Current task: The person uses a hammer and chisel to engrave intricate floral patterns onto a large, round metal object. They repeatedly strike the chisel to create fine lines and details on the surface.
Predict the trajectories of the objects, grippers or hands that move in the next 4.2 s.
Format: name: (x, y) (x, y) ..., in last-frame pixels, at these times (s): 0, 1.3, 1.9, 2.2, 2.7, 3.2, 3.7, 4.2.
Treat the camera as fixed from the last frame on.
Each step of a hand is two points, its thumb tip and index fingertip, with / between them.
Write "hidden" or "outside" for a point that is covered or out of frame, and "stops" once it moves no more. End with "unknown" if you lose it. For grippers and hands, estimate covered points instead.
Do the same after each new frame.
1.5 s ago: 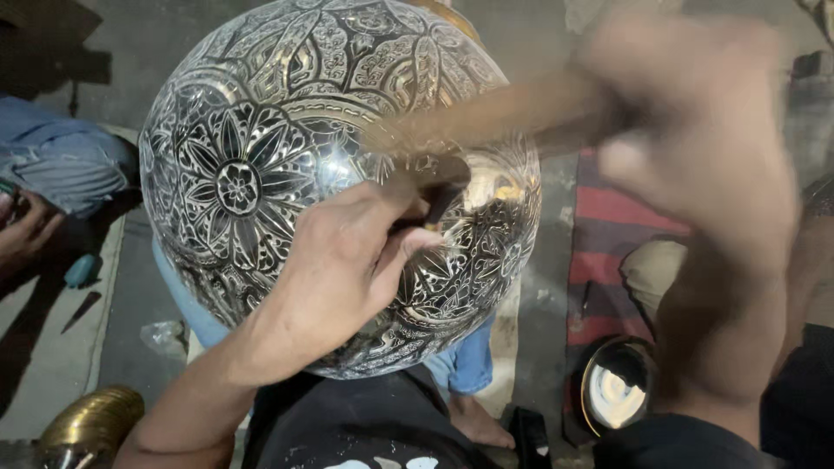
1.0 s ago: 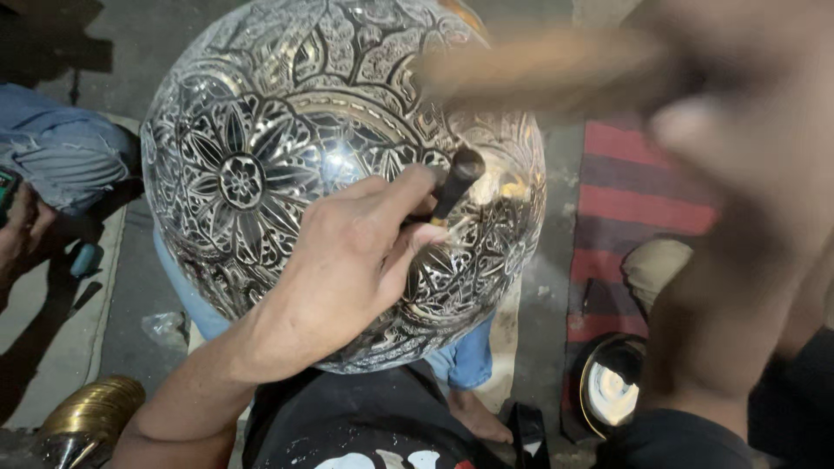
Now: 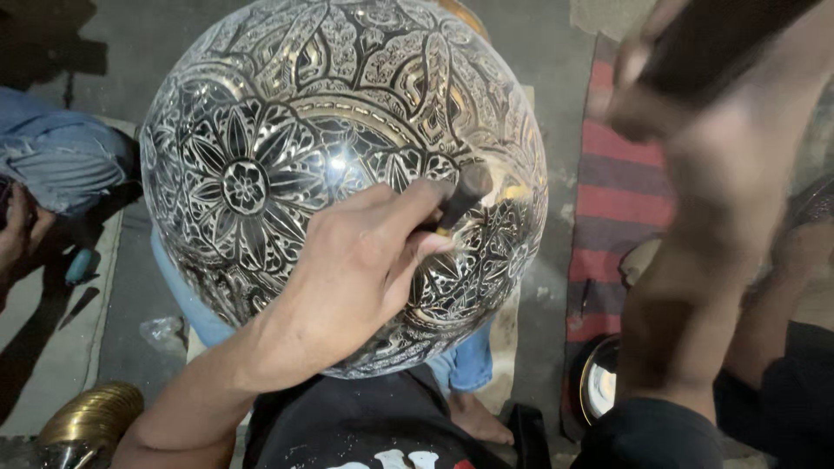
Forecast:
small black-handled engraving chisel: (460, 201) (459, 206) (460, 221) (457, 210) (433, 233) (443, 233) (455, 236) (448, 231)
wooden block mallet: (717, 50) (692, 78) (719, 107) (660, 72) (565, 159) (579, 165) (759, 156) (645, 163)
left hand: (440, 240)/(435, 210) (446, 243)/(444, 202) (447, 251)/(445, 209) (439, 246)/(442, 205) (440, 250)/(432, 225) (436, 253)/(437, 219) stops
right hand: (642, 124)/(636, 88) (600, 142)/(619, 75) (620, 147)/(652, 120) (609, 144)/(645, 126) (645, 159)/(650, 100) (642, 161)/(635, 99) (661, 190)/(667, 150) (660, 228)/(649, 165)

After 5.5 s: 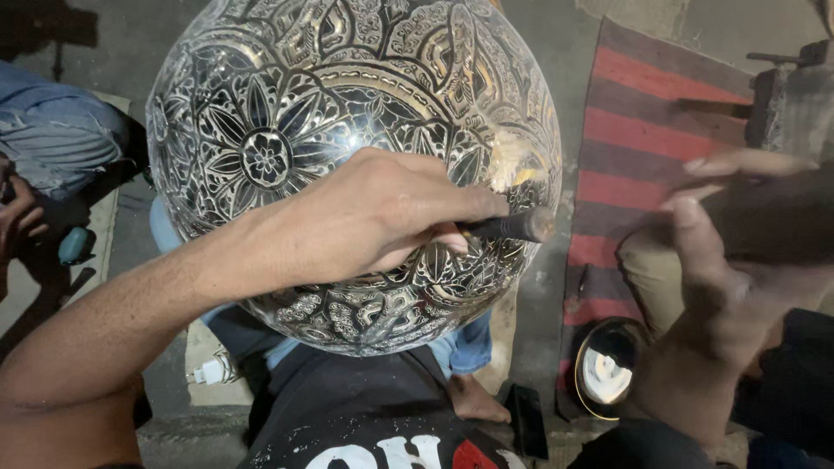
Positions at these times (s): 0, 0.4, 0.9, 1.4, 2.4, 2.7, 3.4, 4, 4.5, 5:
wooden block mallet: (771, 219) (750, 221) (728, 216) (756, 218) (756, 194) (629, 195) (738, 193) (635, 187) (768, 201) (638, 186)
left hand: (463, 242)/(503, 213) (457, 240)/(499, 212) (457, 240)/(495, 214) stops
right hand: (680, 199)/(726, 170) (676, 211)/(710, 183) (665, 214)/(702, 180) (645, 200)/(680, 163) (637, 192)/(661, 146) (630, 198)/(649, 151) (668, 166)/(717, 139) (670, 170)/(715, 141) (661, 177)/(698, 146) (667, 185)/(703, 153)

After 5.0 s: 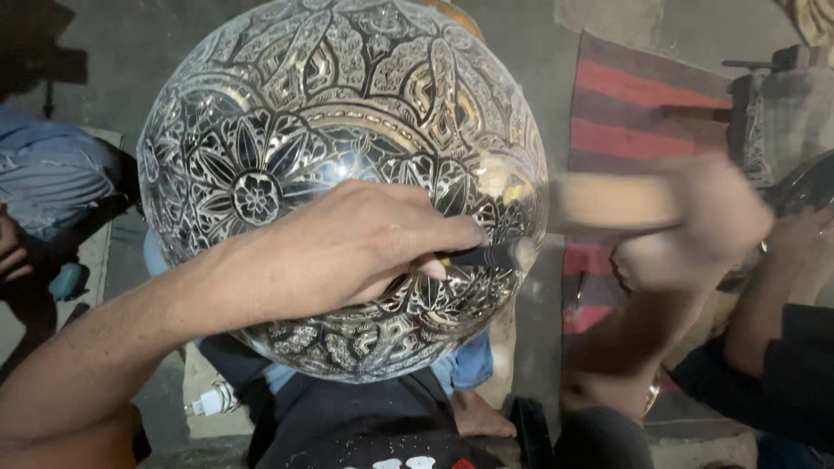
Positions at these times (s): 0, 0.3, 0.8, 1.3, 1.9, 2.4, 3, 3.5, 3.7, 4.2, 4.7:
small black-handled engraving chisel: (487, 257) (484, 259) (485, 247) (484, 249) (479, 250) (480, 249) (482, 247) (486, 234) stops
wooden block mallet: (623, 205) (744, 252) (544, 207) (611, 234) (568, 246) (678, 256) (705, 260) (614, 231) (741, 281) (741, 258) (614, 219)
left hand: (443, 266)/(481, 241) (439, 271)/(474, 242) (454, 282)/(478, 234) (450, 267)/(478, 228) (432, 275)/(477, 239) (437, 280)/(479, 234) (434, 274)/(482, 228) (434, 261)/(486, 220) (439, 268)/(477, 223) (437, 264)/(479, 222) (433, 254)/(479, 221)
right hand: (652, 203)/(683, 172) (637, 235)/(665, 205) (587, 234)/(595, 195) (623, 259)/(641, 202) (585, 271)/(618, 226) (690, 248)/(804, 197) (679, 247)/(805, 207) (682, 248)/(827, 217) (696, 251)/outside (696, 222)/outside (686, 225)/(786, 184)

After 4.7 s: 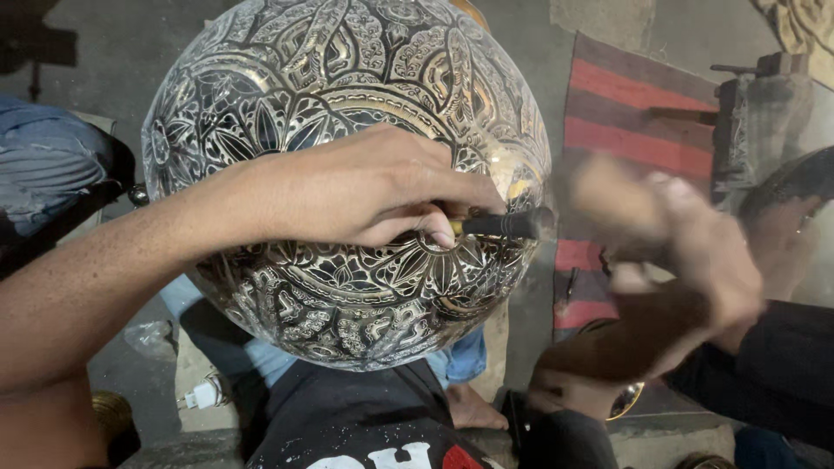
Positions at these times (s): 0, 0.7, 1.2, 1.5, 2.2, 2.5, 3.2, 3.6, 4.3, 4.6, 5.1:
small black-handled engraving chisel: (499, 225) (499, 216) (491, 144) (539, 208) stops
wooden block mallet: (619, 208) (646, 218) (562, 198) (562, 236) (733, 214) (645, 195) (738, 227) (696, 213) (748, 210) (743, 209) (706, 214)
left hand: (446, 239)/(493, 206) (450, 250)/(484, 205) (481, 200)/(498, 150) (503, 231)/(555, 197) (500, 228)/(518, 206) (499, 224)/(517, 205) (498, 217)/(529, 200) (497, 214)/(540, 196) (497, 212)/(536, 195) (497, 207)/(550, 188) (501, 216)/(549, 188)
right hand: (688, 214)/(782, 175) (638, 224)/(724, 175) (568, 240)/(602, 193) (568, 248)/(591, 214) (666, 201)/(734, 171) (661, 200)/(736, 168) (654, 208)/(736, 175) (651, 202)/(737, 162) (659, 202)/(729, 172) (662, 200)/(737, 181) (657, 200)/(678, 158)

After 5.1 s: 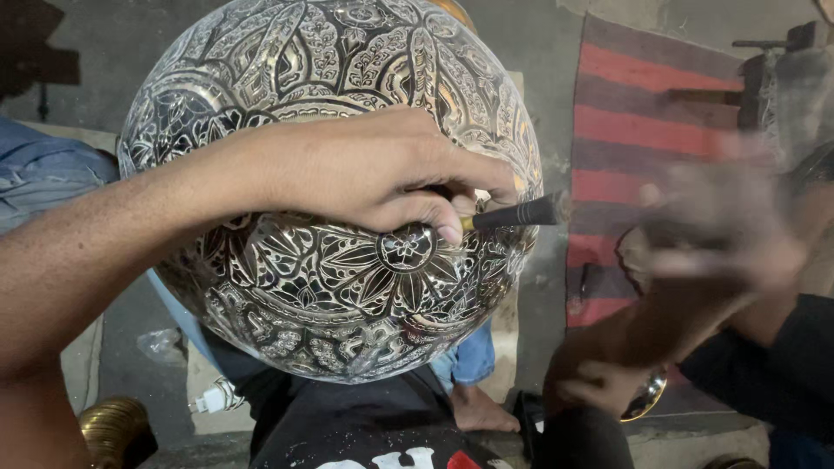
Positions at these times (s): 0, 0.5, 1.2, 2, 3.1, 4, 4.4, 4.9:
small black-handled engraving chisel: (512, 215) (512, 214) (511, 205) (467, 166) (462, 161) (468, 172) (469, 175) (467, 183)
wooden block mallet: (710, 215) (748, 219) (580, 199) (557, 181) (574, 101) (591, 119) (712, 126) (572, 147)
left hand: (467, 230)/(521, 197) (465, 232)/(512, 202) (458, 237)/(485, 211) (444, 219)/(451, 167) (438, 208)/(443, 169) (435, 215)/(451, 166) (430, 217)/(456, 162) (427, 221)/(458, 169)
right hand: (654, 200)/(677, 152) (645, 186)/(670, 144) (568, 243)/(601, 170) (584, 214)/(597, 165) (626, 113)/(658, 49) (648, 134)/(693, 77) (633, 148)/(682, 91) (618, 166)/(647, 117)

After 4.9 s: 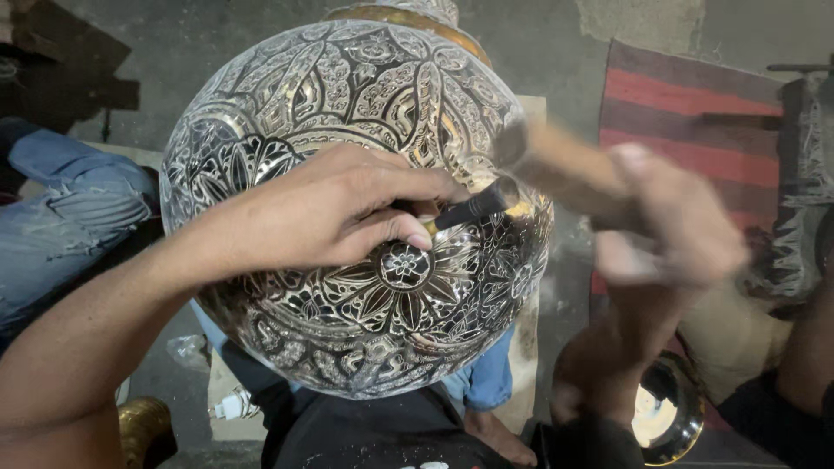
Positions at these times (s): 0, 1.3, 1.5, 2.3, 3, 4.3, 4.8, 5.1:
small black-handled engraving chisel: (468, 210) (385, 192) (389, 188) (404, 187) (403, 189) (410, 207) (412, 206) (157, 236)
wooden block mallet: (580, 176) (599, 71) (616, 57) (662, 37) (654, 50) (479, 134) (542, 100) (652, 181)
left hand: (427, 246)/(460, 196) (398, 232)/(380, 189) (399, 229)/(384, 187) (399, 230)/(392, 191) (401, 235)/(391, 197) (400, 244)/(395, 204) (403, 242)/(398, 203) (221, 247)/(206, 219)
right hand: (628, 195)/(656, 148) (598, 115)/(591, 69) (603, 116)/(598, 66) (590, 98)/(559, 25) (591, 126)/(535, 61) (590, 160)/(547, 94) (564, 173)/(552, 49) (604, 222)/(639, 190)

